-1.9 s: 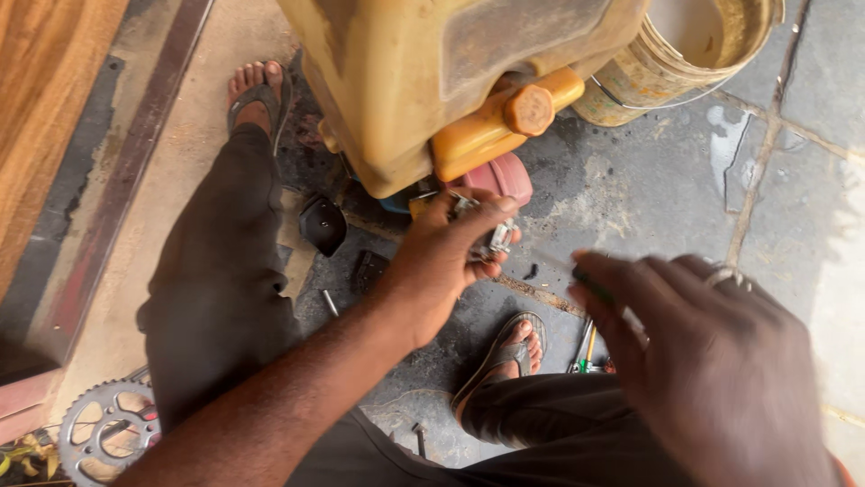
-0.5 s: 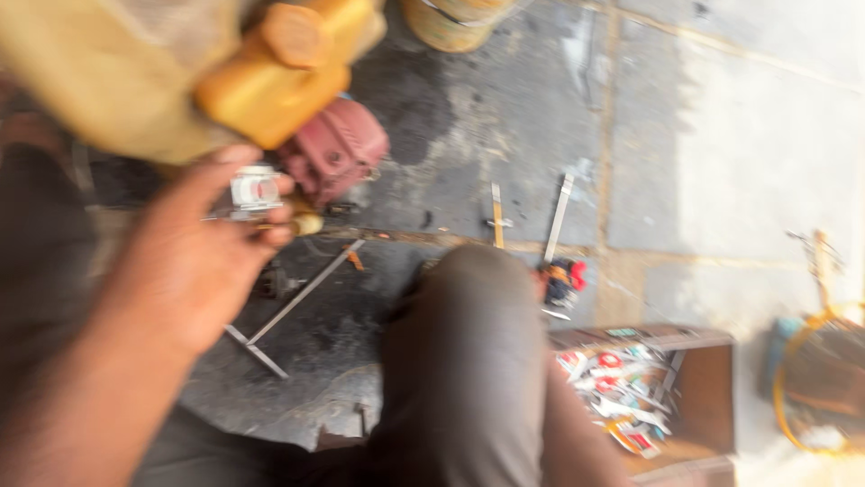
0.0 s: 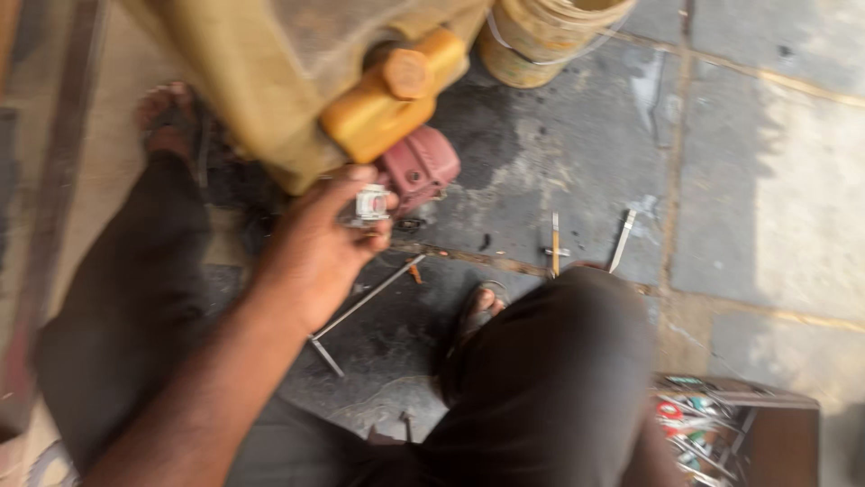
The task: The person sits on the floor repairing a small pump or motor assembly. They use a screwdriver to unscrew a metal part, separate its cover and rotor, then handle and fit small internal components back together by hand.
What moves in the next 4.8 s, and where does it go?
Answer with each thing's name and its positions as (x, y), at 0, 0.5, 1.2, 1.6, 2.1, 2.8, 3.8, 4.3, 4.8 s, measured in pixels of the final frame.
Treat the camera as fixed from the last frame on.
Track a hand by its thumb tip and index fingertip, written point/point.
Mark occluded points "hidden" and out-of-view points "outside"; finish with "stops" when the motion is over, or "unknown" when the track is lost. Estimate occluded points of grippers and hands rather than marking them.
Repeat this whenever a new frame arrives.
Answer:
metal carburetor body: (365, 207) (411, 208) (415, 213) (411, 208) (417, 211) (425, 211) (410, 203) (418, 208) (406, 203)
small silver metal cover: (372, 204) (428, 213) (435, 222) (432, 216) (440, 222) (452, 220) (435, 216) (440, 220) (432, 207)
left hand: (359, 176)/(365, 179) (421, 183)/(422, 183) (432, 190)/(432, 187) (427, 185)/(426, 186) (435, 192)/(438, 190) (443, 195)/(440, 189) (432, 186)/(427, 175) (444, 194)/(434, 180) (421, 182)/(424, 179)
right hand: (555, 278)/(553, 274) (505, 197)/(506, 181) (475, 205)/(471, 227) (526, 192)/(512, 185) (450, 225)/(460, 211) (469, 217)/(480, 210) (454, 221)/(458, 227) (454, 226)/(455, 231) (498, 216)/(479, 205)

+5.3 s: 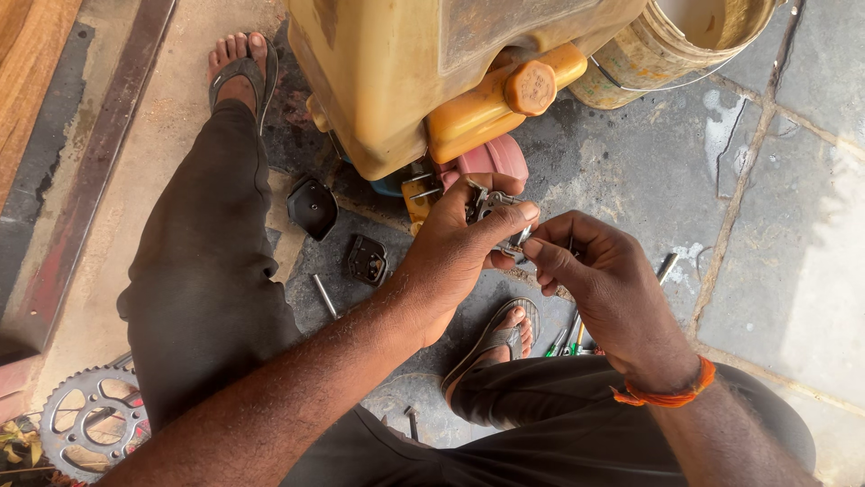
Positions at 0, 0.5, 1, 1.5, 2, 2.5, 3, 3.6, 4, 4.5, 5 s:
metal carburetor body: (496, 219) (491, 216) (488, 204) (499, 223) (503, 239) (493, 234) (490, 234) (514, 234) (509, 241) (511, 239) (499, 222)
small silver metal cover: (520, 235) (517, 228) (550, 217) (573, 252) hidden hidden hidden hidden hidden hidden hidden
black plastic plate with red valve: hidden hidden (516, 215) (525, 230) (520, 242) (516, 240) (510, 246) (540, 236) (536, 249) (539, 256) (573, 251)
left hand: (526, 210)/(519, 192) (517, 202)/(510, 192) (512, 188)/(510, 181) (515, 202)/(530, 205) (509, 211)/(532, 208) (498, 205)/(528, 199) (493, 208)/(518, 200) (523, 213)/(539, 209) (512, 222)/(536, 210) (518, 225)/(544, 215) (536, 219)/(527, 207)
right hand: (534, 246)/(525, 248) (526, 246)/(525, 236) (576, 236)/(570, 231) (609, 229)/(592, 232) (466, 288)/(460, 283) (387, 298)/(382, 287) (382, 305)/(376, 292) (597, 216)/(593, 202) (504, 285)/(558, 216) (512, 290)/(563, 237) (609, 280)/(576, 223)

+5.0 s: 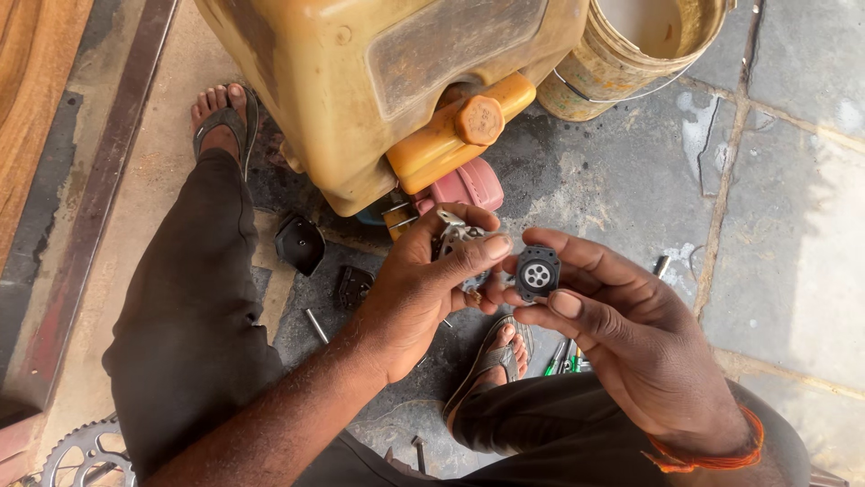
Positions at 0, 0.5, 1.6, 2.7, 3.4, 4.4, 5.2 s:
metal carburetor body: (462, 250) (466, 253) (468, 279) (457, 264) (461, 298) (475, 305) (418, 328)
black plastic plate with red valve: (537, 272) (529, 272) (525, 283) (538, 275) (521, 283) (600, 260) (629, 269)
black diaphragm with silver disc: (537, 275) (532, 274) (529, 285) (542, 278) (524, 286) (603, 262) (635, 271)
left hand: (495, 245)/(490, 232) (500, 254)/(496, 232) (484, 236)/(500, 254) (454, 215)/(476, 228) (469, 258)/(478, 287) (467, 248)/(492, 277) (432, 313)/(407, 315)
right hand: (572, 299)/(538, 244) (564, 293)/(543, 253) (564, 294)/(558, 259) (572, 285)/(572, 243) (558, 291)/(553, 247) (648, 261)/(633, 227) (680, 266)/(666, 232)

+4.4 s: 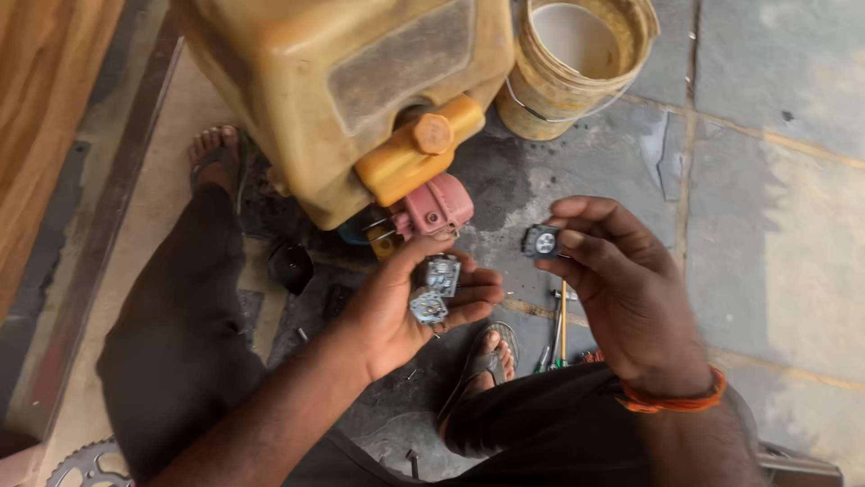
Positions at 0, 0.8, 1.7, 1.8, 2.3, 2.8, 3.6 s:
metal carburetor body: (437, 287) (406, 337) (405, 338) (405, 338) (399, 354) hidden hidden
black plastic plate with red valve: (542, 242) (563, 245) (535, 246) (530, 244) (535, 239) (505, 252) (496, 256)
black diaphragm with silver disc: (545, 243) (568, 247) (538, 246) (533, 244) (538, 239) (507, 253) (498, 257)
left hand: (431, 243)/(455, 268) (418, 322)/(395, 327) (413, 338)/(387, 311) (413, 341)/(387, 312) (448, 248)/(444, 257) (468, 245)/(508, 246) (462, 265)/(492, 258)
right hand: (581, 239)/(566, 212) (603, 238)/(587, 210) (569, 240)/(558, 213) (570, 240)/(555, 214) (566, 236)/(565, 211) (516, 274)/(531, 241) (516, 270)/(526, 246)

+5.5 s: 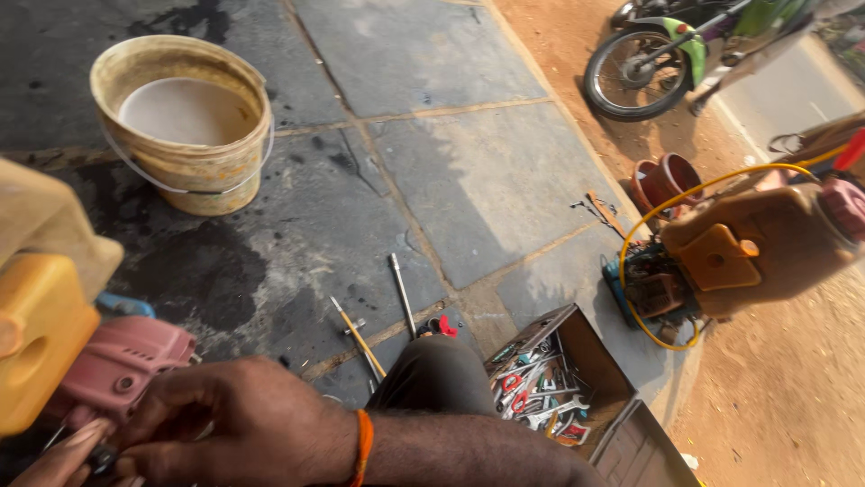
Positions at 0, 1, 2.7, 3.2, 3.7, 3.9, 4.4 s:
black plastic plate with red valve: (101, 457) (134, 427) (176, 472) (173, 462) (182, 455) (203, 460) (243, 453)
black diaphragm with silver disc: hidden (184, 414) hidden hidden hidden hidden (457, 425)
left hand: (127, 460)/(72, 423) (123, 451)/(139, 401) outside/(208, 440) (115, 484)/(196, 441) (128, 474)/(210, 438) outside/(214, 440) (194, 484)/(211, 453)
right hand: (154, 464)/(162, 450) (252, 387)/(257, 380) unknown

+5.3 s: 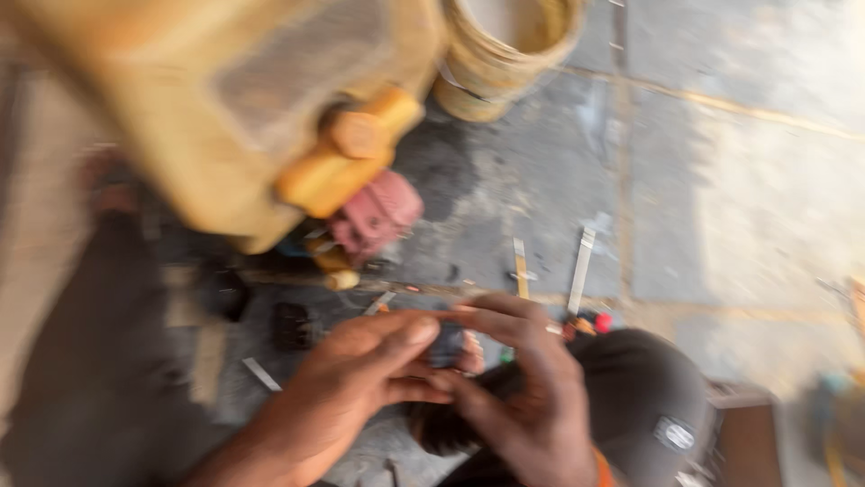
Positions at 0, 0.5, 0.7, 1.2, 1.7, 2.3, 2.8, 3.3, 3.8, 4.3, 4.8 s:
black plastic plate with red valve: (446, 344) (376, 322) (375, 314) (379, 307) (409, 320) (417, 336) (448, 349) (444, 343) (431, 306) (393, 273) (399, 292)
black diaphragm with silver disc: (674, 434) (674, 434) (674, 434) (676, 451) (571, 380) (527, 341) (533, 351) (533, 354) (535, 350) (525, 349) (493, 341)
left hand: (409, 330)/(449, 335) (352, 306)/(394, 308) (355, 297)/(396, 300) (359, 294)/(394, 301) (383, 308)/(428, 307) (385, 323)/(441, 315) (413, 338)/(463, 319) (417, 330)/(449, 317) (434, 345)/(421, 283) (392, 287)/(404, 268) (389, 289)/(409, 287)
right hand: (439, 383)/(458, 312) (627, 431)/(696, 400) (656, 469)/(716, 425) (642, 469)/(672, 430) (593, 377)/(535, 374) (560, 342)/(506, 345) (565, 356)/(514, 342) (565, 357)/(512, 345) (572, 358)/(517, 344) (563, 354)/(513, 339) (511, 360)/(518, 327)

